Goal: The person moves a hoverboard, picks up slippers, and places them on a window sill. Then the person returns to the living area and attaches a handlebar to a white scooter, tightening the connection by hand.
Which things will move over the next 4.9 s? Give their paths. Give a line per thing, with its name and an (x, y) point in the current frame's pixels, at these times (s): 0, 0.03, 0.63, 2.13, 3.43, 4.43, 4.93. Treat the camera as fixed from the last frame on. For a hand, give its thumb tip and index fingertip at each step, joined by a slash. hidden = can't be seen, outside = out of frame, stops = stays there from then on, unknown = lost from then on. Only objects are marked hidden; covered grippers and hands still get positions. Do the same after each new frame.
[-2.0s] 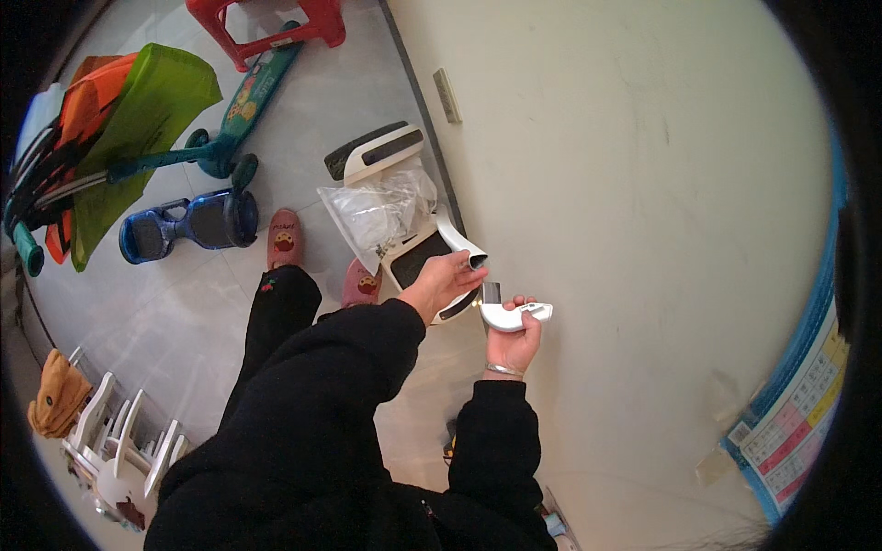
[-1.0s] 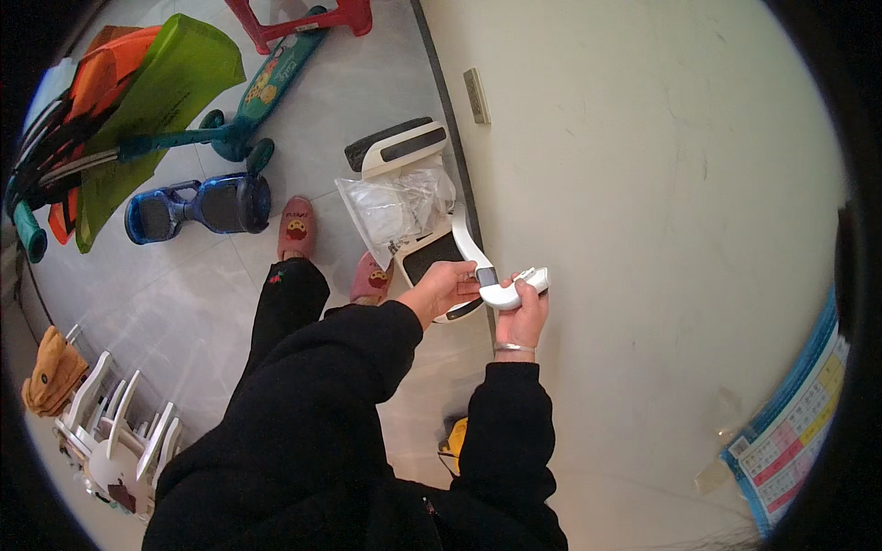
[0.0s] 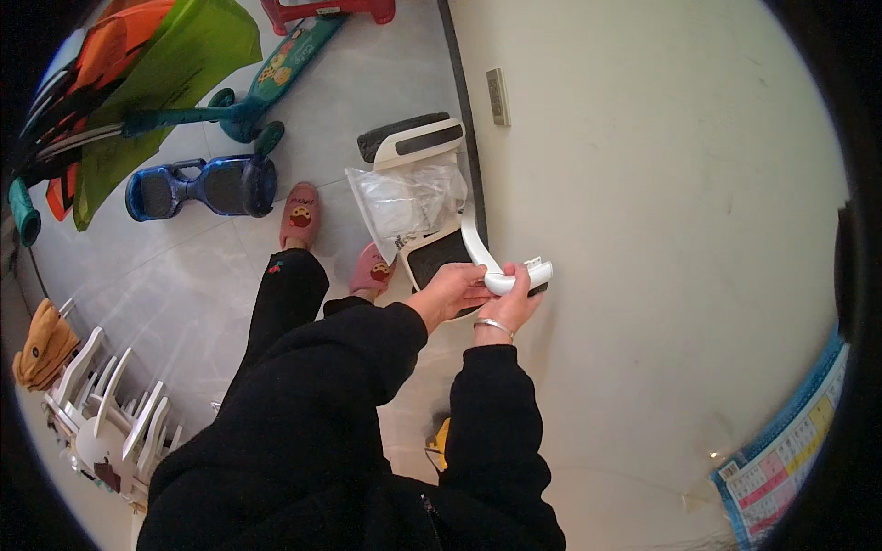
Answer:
white curved handlebar: (517, 280) (517, 280) (527, 275) (529, 277) (484, 305) (485, 300) (485, 311)
left hand: (483, 268)/(490, 272) (482, 268)/(489, 271) (478, 284)/(493, 260) (486, 254)/(491, 267) (478, 280)/(476, 284) stops
right hand: (528, 267)/(530, 270) (527, 266)/(530, 269) (538, 264)/(536, 266) (536, 278)/(539, 266) (481, 316)/(486, 297) (486, 314)/(493, 289) (488, 275)/(470, 273)

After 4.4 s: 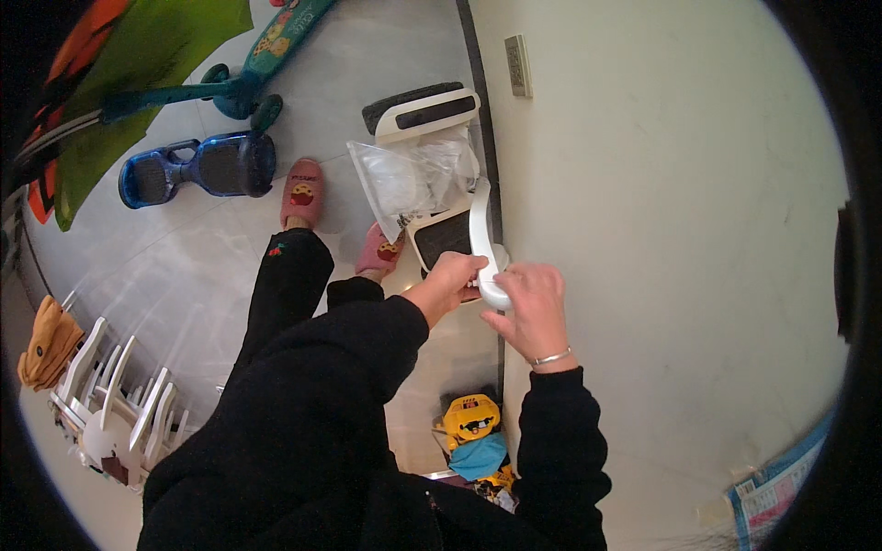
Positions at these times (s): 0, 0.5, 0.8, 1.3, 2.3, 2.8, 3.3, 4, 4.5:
white curved handlebar: (498, 295) (495, 301) (491, 304) (492, 306) (487, 287) (517, 262) (538, 264) (548, 261) (546, 260)
white self-balancing scooter: (438, 197) (439, 192) (439, 192) (438, 189) (422, 209) (425, 211) (430, 224) (426, 233) (427, 231)
left hand: (487, 260)/(488, 266) (479, 260)/(484, 269) (477, 263)/(476, 258) (476, 265)/(470, 260) (470, 263)/(468, 255) (491, 243)/(496, 250) (499, 230)/(501, 240) (491, 262)/(488, 258) (490, 253)/(482, 253)
right hand: (497, 309)/(507, 283) (500, 261)/(480, 258) (469, 228)/(460, 236) (464, 229)/(455, 238) (462, 228)/(451, 233) (495, 236)/(480, 228) (522, 285)/(522, 255) (541, 276)/(535, 255) (539, 268)/(532, 244)

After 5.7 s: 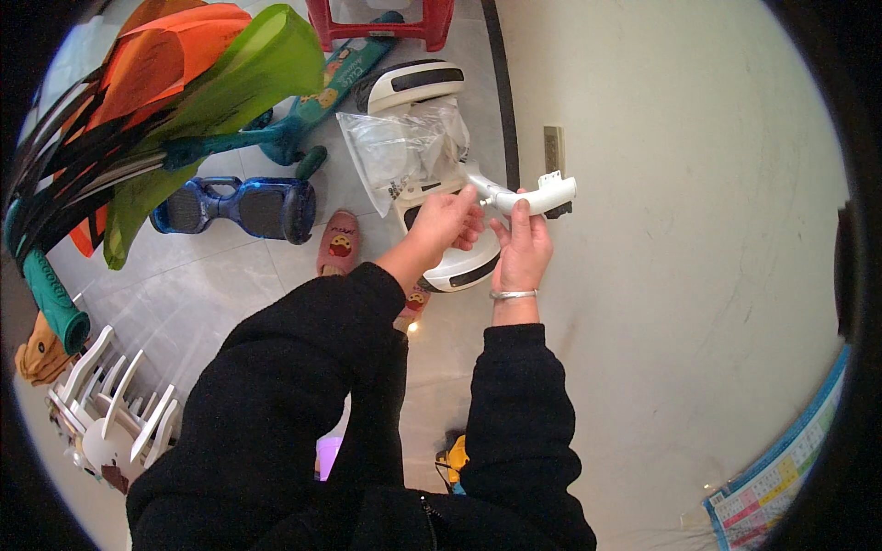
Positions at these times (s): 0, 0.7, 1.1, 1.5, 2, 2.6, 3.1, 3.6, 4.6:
white curved handlebar: (536, 198) (533, 198) (532, 198) (532, 201) (529, 201) (530, 201) (524, 217) (529, 213) (540, 220)
small white thumbscrew: (484, 202) (480, 204) (480, 203) (480, 206) (476, 207) (479, 205) (484, 215) (488, 218) (494, 224)
left hand: (482, 200)/(480, 215) (475, 193)/(476, 213) (478, 197)/(478, 217) (467, 195)/(472, 220) (465, 192)/(474, 213) (476, 204)/(476, 213) (485, 229)/(498, 204) (488, 233)/(500, 200) (484, 206)/(502, 237)
right hand: (524, 202)/(518, 192) (516, 203)/(514, 193) (513, 204)/(513, 193) (512, 206)/(512, 196) (506, 206)/(507, 196) (507, 208)/(508, 198) (522, 242)/(527, 207) (510, 217)/(505, 200) (522, 234)/(520, 223)

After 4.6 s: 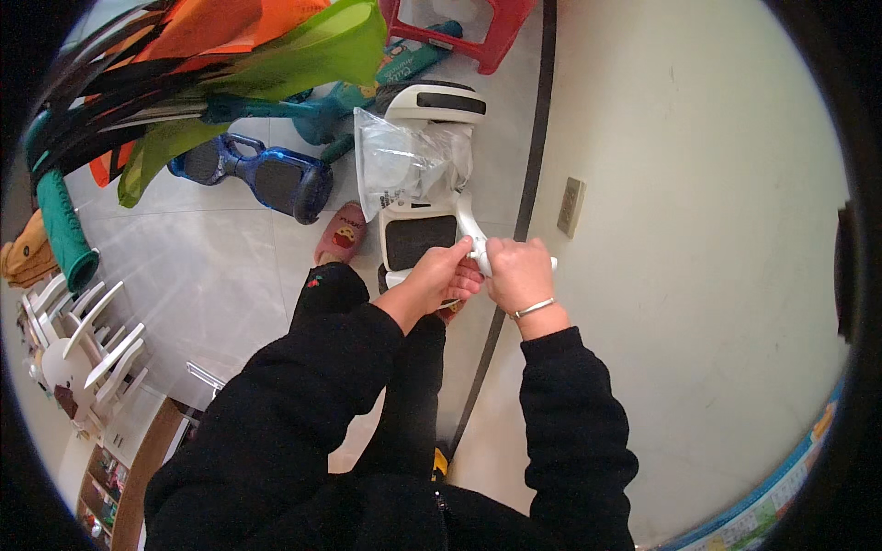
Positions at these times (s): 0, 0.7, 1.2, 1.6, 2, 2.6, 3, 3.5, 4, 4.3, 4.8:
white curved handlebar: (515, 260) (512, 262) (514, 262) (510, 262) (510, 261) (506, 263) (508, 263) (508, 262) (511, 263) (514, 272) (510, 285)
left hand: (468, 235)/(477, 267) (466, 247)/(457, 257) (465, 255)/(464, 251) (462, 252)/(459, 248) (457, 256)/(455, 246) (452, 257)/(450, 248) (456, 255)/(453, 247) (456, 254)/(457, 249) stops
right hand: (496, 269)/(496, 259) (491, 266)/(491, 258) (492, 265)/(493, 257) (488, 264)/(489, 257) (488, 263)/(489, 257) (486, 263)/(486, 257) (486, 263)/(486, 256) (484, 264)/(487, 255) (492, 262)/(487, 255) (498, 276)/(491, 262) (503, 289)/(504, 267)

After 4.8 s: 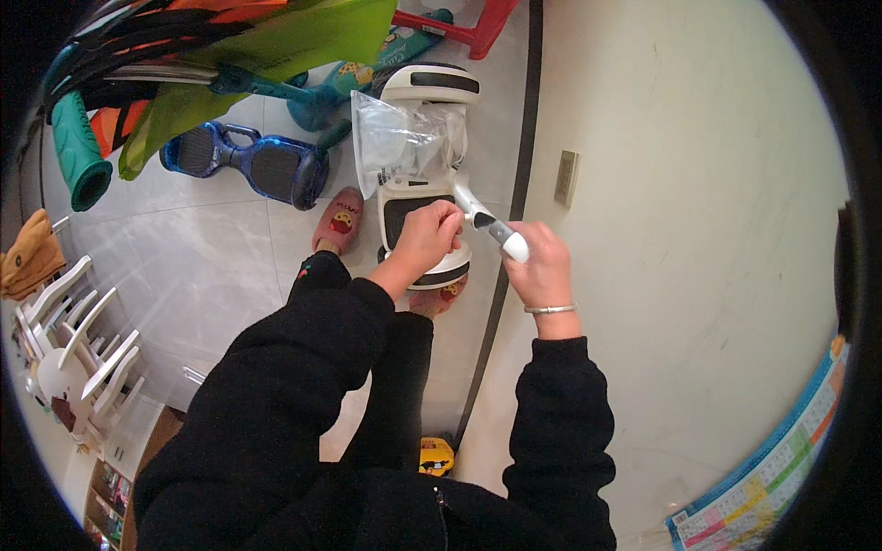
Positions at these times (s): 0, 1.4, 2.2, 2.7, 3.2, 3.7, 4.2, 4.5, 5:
white curved handlebar: (517, 247) (506, 236) (506, 225) stops
left hand: (460, 216)/(460, 222) (467, 202)/(484, 199) (470, 204)/(486, 198) (469, 203)/(485, 199) (465, 210)/(467, 238) (462, 210)/(458, 223) (459, 199)/(459, 228) (466, 207)/(463, 235) (463, 211)/(460, 235)
right hand: (510, 251)/(510, 229) (511, 238)/(498, 217) (499, 229)/(496, 221) (493, 223)/(495, 222) (499, 225)/(499, 223) (496, 226)/(493, 222) stops

